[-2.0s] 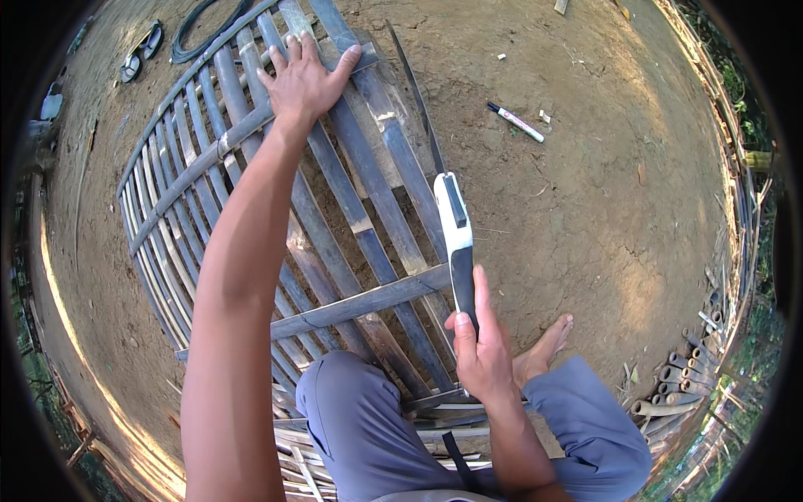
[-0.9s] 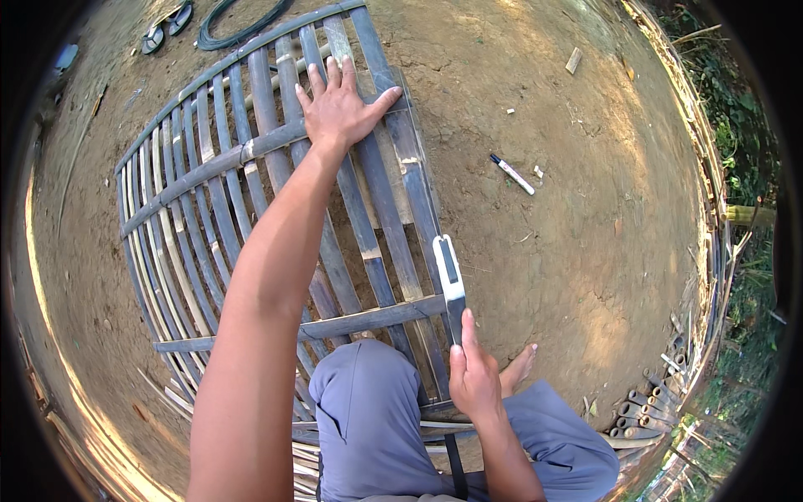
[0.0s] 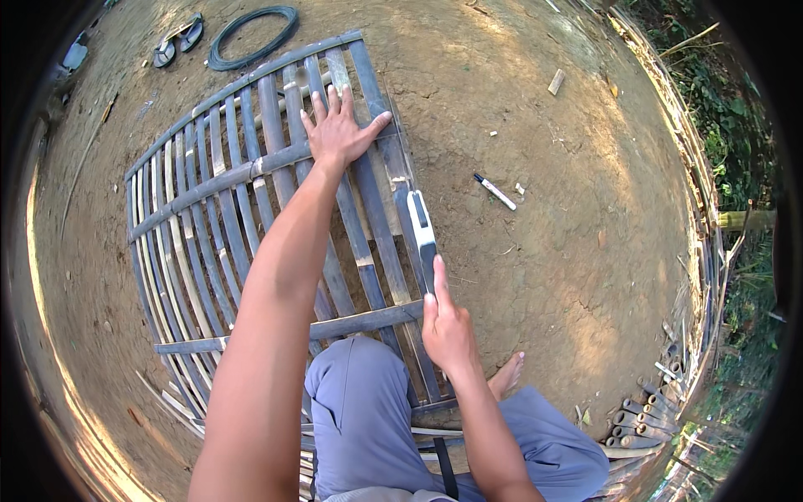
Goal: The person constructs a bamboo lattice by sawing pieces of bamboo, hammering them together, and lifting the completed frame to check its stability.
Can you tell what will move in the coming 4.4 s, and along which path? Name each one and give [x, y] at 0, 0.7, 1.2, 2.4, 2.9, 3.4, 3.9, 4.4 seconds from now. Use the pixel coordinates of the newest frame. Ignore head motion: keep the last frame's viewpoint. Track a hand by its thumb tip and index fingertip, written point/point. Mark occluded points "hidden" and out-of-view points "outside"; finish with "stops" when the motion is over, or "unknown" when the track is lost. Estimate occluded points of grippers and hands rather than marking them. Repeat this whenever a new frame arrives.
hand saw with white and black handle: [418, 210] [428, 215] [437, 247] [420, 208] [427, 244] [416, 197] [421, 254] [414, 199]
left hand: [386, 117]/[340, 86] [394, 117]/[345, 86] [389, 120]/[343, 90] [367, 110]/[343, 86] stops
right hand: [430, 306]/[444, 265] [441, 305]/[452, 263] [448, 338]/[461, 298] [431, 295]/[446, 253] [431, 324]/[451, 286] [429, 302]/[445, 263] [431, 333]/[452, 296] [423, 305]/[442, 266]

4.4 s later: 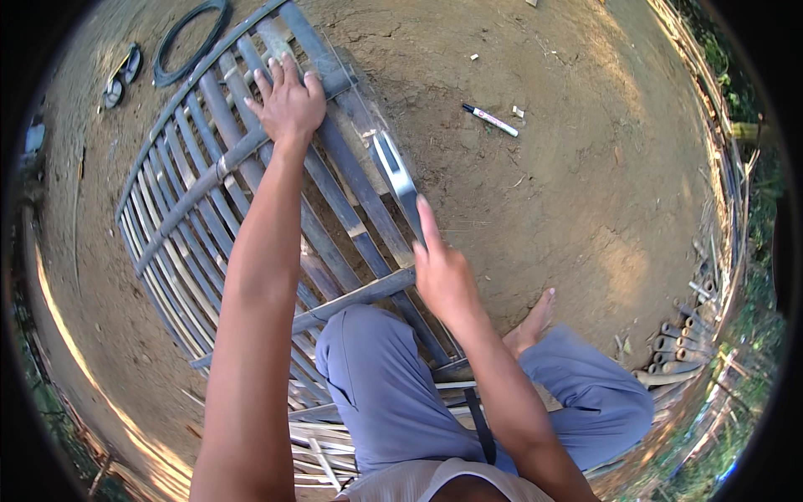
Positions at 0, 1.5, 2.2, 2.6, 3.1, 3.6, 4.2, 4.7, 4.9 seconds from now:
hand saw with white and black handle: [386, 151] [391, 201] [391, 209] [374, 176] [387, 210] [417, 246] [391, 219] [413, 258] [412, 234]
left hand: [310, 72]/[283, 51] [296, 72]/[270, 53] [294, 76]/[269, 57] [297, 78]/[271, 58] [295, 74]/[269, 54] [291, 75]/[267, 54] stops
right hand: [422, 266]/[434, 218] [420, 299]/[434, 250] [416, 297]/[430, 250] [405, 289]/[417, 243] [411, 294]/[423, 244] [429, 310]/[442, 267] [421, 305]/[428, 256] [431, 314]/[442, 268] [432, 310]/[445, 267]

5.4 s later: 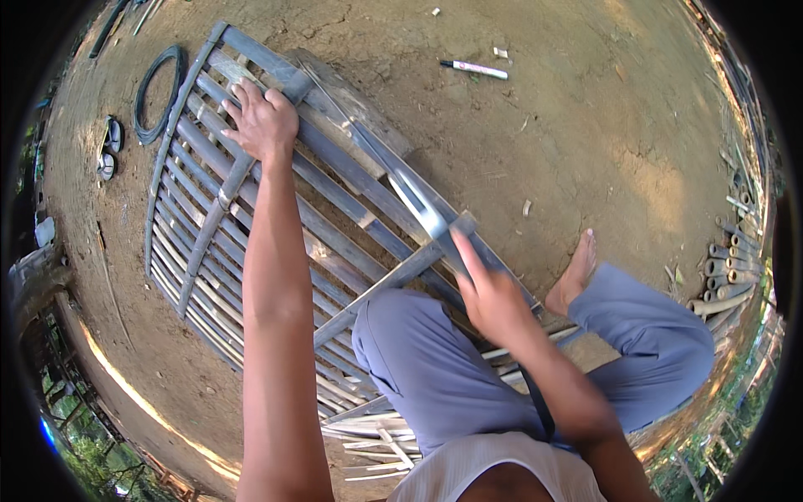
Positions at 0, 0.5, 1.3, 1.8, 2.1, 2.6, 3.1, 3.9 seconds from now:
hand saw with white and black handle: [406, 190] [406, 239] [442, 218] [443, 209] [460, 206] [441, 176] [447, 199] [399, 131]
bamboo lattice frame: [314, 248] [314, 248] [305, 236] [284, 242] [288, 246] [319, 227] stops
left hand: [266, 91]/[239, 78] [261, 92]/[235, 80] [240, 231]/[222, 234] [245, 270]/[258, 283] [252, 273]/[265, 277] [264, 98]/[229, 100] [292, 90]/[252, 91] [296, 89]/[252, 92]
right hand: [460, 287]/[461, 234] [476, 318]/[476, 269] [492, 273]/[508, 251] [488, 271]/[506, 248] [507, 272]/[525, 247] [491, 286]/[497, 236] [499, 306]/[498, 259] [476, 249]/[467, 189]

